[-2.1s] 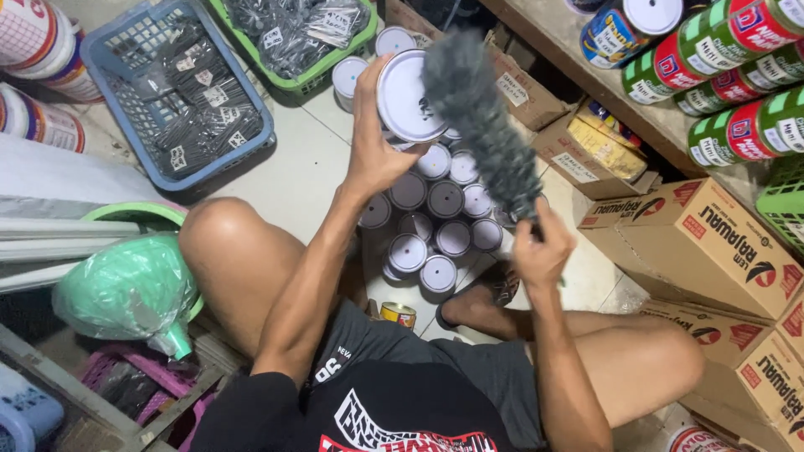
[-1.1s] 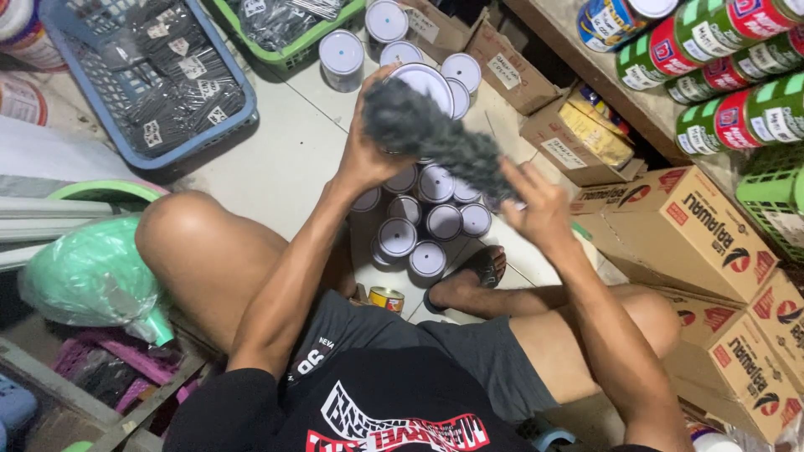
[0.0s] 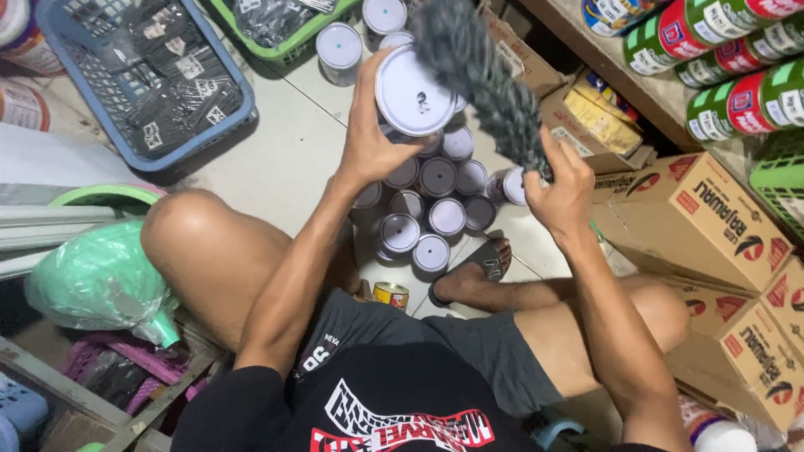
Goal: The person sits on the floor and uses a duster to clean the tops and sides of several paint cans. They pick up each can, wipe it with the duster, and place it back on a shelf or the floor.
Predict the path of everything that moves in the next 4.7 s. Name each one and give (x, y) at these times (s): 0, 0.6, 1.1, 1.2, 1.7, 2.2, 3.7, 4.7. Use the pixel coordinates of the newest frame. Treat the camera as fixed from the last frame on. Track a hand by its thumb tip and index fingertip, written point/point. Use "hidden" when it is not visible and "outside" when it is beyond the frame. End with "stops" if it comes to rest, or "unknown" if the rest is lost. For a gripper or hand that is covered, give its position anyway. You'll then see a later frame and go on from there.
gray fluffy duster with green handle: (487, 90) (504, 84) (519, 90) (439, 145) (456, 91) (474, 90) (450, 118) hidden
blue Sendai paint can: (416, 93) (419, 94) (409, 84) (405, 77) (388, 90) (394, 74) (394, 96) (413, 126)
left hand: (439, 133)/(391, 51) (439, 133)/(393, 52) (433, 125)/(378, 41) (410, 101)/(377, 43) (354, 71)/(391, 63) (335, 60)/(384, 51) (410, 89)/(385, 56) (435, 131)/(390, 73)
right hand: (540, 170)/(543, 130) (555, 160)/(553, 121) (565, 186)/(561, 178) (517, 198)/(505, 163) (518, 170)/(507, 143) (502, 177)/(498, 179) (452, 203)/(449, 201) (455, 181)/(469, 154)

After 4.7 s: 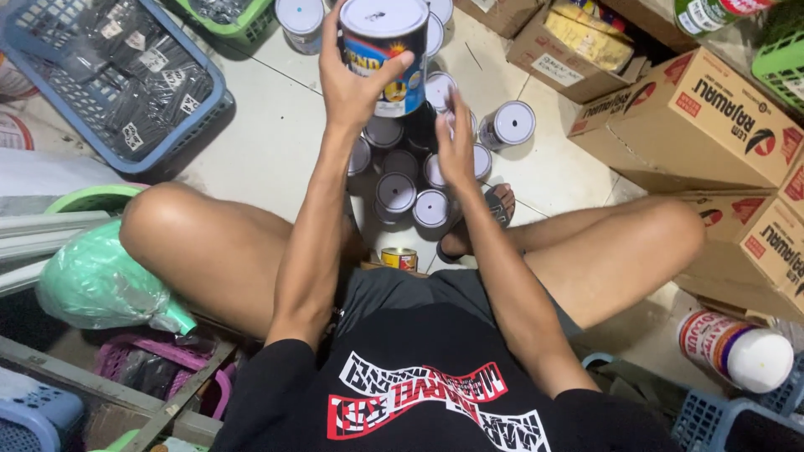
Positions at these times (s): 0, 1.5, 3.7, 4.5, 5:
blue Sendai paint can: (383, 56) outside hidden hidden hidden
left hand: (406, 56)/(348, 1) outside unknown
right hand: (441, 117)/(452, 88) outside (513, 20)/outside (409, 113)/(411, 102) (452, 22)/(458, 6)

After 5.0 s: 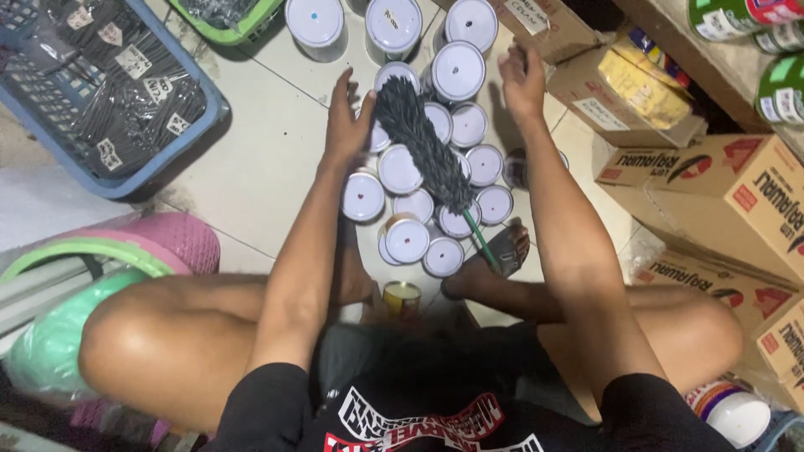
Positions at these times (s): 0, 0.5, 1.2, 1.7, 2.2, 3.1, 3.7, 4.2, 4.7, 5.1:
gray fluffy duster with green handle: (427, 148) (427, 148) (427, 148) (427, 148) (427, 148) (437, 148) (479, 117) (456, 99) (468, 77) (496, 70)
green and red Nippon Paint can: (393, 29) (393, 30) (388, 4) (403, 60) (418, 107) (374, 74) (316, 72) (353, 81) (346, 72) (356, 72)
left hand: (372, 91)/(351, 68) (403, 55)/outside (408, 39)/outside (322, 77)/(393, 55) (374, 145)/(378, 78) (265, 117)/(348, 76) (195, 107)/(278, 53) (245, 104)/(338, 92) (251, 118)/(325, 67) (280, 119)/(338, 62)
right hand: (502, 58)/(511, 40) (407, 8)/outside outside (490, 69)/(465, 6) (471, 167)/(477, 98) (480, 231)/(487, 226) (533, 274)/(525, 272) (520, 258)/(509, 247) (518, 254)/(507, 248) (536, 248)/(526, 237)

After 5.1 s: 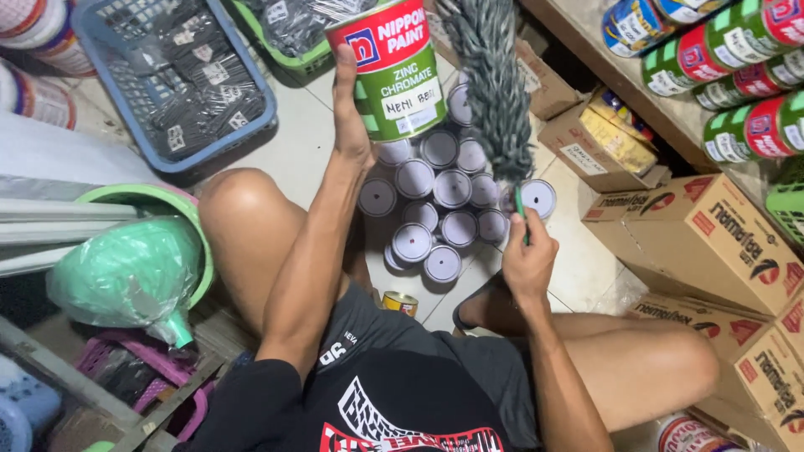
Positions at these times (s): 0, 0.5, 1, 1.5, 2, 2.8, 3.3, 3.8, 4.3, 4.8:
gray fluffy duster with green handle: (492, 85) (432, 109) (451, 106) (477, 90) (482, 102) (473, 108) (467, 84) (463, 98) (479, 119) (453, 123)
green and red Nippon Paint can: (392, 70) (378, 86) (389, 84) (389, 69) (384, 66) (379, 67) (386, 67) (397, 77) (401, 76) (403, 95)
left hand: (347, 58)/(385, 46) (343, 63)/(356, 43) (355, 61)/(360, 48) (347, 56)/(371, 38) (345, 59)/(374, 44) (343, 66)/(371, 45) (342, 64)/(378, 49) (365, 64)/(389, 56) (379, 73)/(401, 57) (395, 79)/(391, 48)
right hand: (519, 220)/(511, 216) (498, 237)/(498, 220) (520, 232)/(518, 209) (518, 222)/(521, 199) (514, 233)/(519, 213) (504, 239)/(510, 218) (500, 231)/(498, 218) (495, 231)/(491, 221) (499, 239)/(495, 229) (504, 235)/(500, 244)

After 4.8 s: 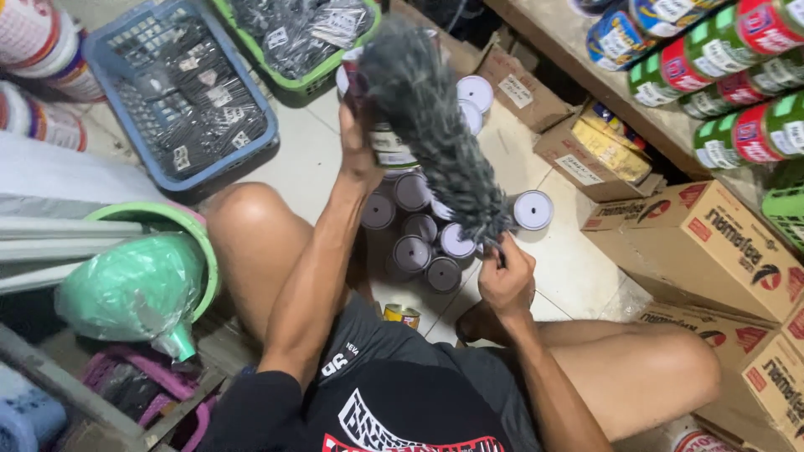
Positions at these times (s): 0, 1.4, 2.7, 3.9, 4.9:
gray fluffy duster with green handle: (437, 138) (470, 116) (478, 124) (471, 127) (436, 141)
green and red Nippon Paint can: (384, 113) (378, 99) (398, 108) (384, 101) (352, 87)
left hand: (375, 99)/(372, 70) (344, 93)/(365, 76) (358, 98)/(390, 85) (341, 89)/(367, 75) (322, 79)/(321, 63)
right hand: (492, 244)/(488, 253) (500, 224)/(493, 227) (505, 229)/(497, 230) (509, 237)/(501, 242) (491, 244)/(482, 245)

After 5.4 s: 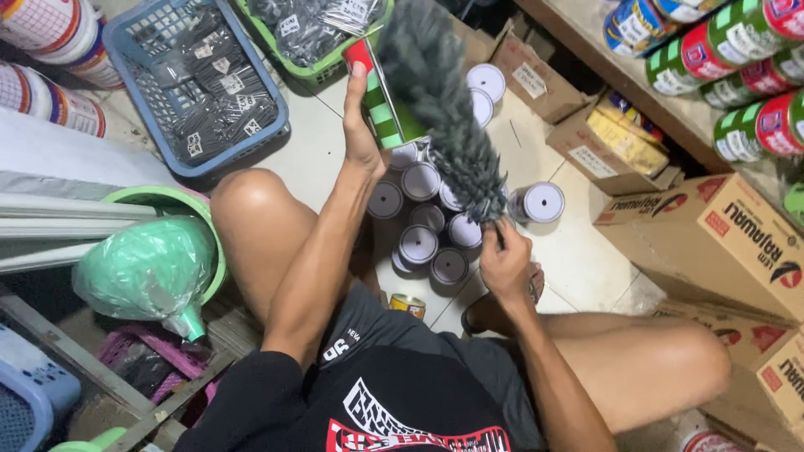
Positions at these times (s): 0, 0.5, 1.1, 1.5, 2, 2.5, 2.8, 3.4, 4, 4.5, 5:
gray fluffy duster with green handle: (446, 113) (459, 113) (458, 112) (487, 111) (499, 115) (476, 112) (471, 118) (480, 118) (490, 128) (482, 146) (469, 178)
green and red Nippon Paint can: (389, 90) (404, 101) (397, 93) (406, 91) (411, 82) (397, 83) (404, 82) (407, 98) (415, 99) (410, 147) (398, 172)
left hand: (358, 73)/(382, 62) (378, 79)/(411, 76) (355, 74)/(400, 63) (367, 83)/(406, 65) (358, 73)/(405, 63) (358, 73)/(402, 62) (354, 75)/(398, 66) (367, 79)/(408, 80) (389, 77)/(409, 80) (387, 130)/(402, 118) (384, 160)/(383, 144)
right hand: (491, 225)/(489, 238) (502, 226)/(492, 227) (503, 227)/(494, 228) (505, 224)/(496, 230) (508, 230)/(498, 230) (504, 227)/(494, 230) (491, 220)/(483, 221) (503, 226)/(506, 219) (503, 233)/(499, 234) (487, 245)/(485, 256) (477, 264)/(474, 266)

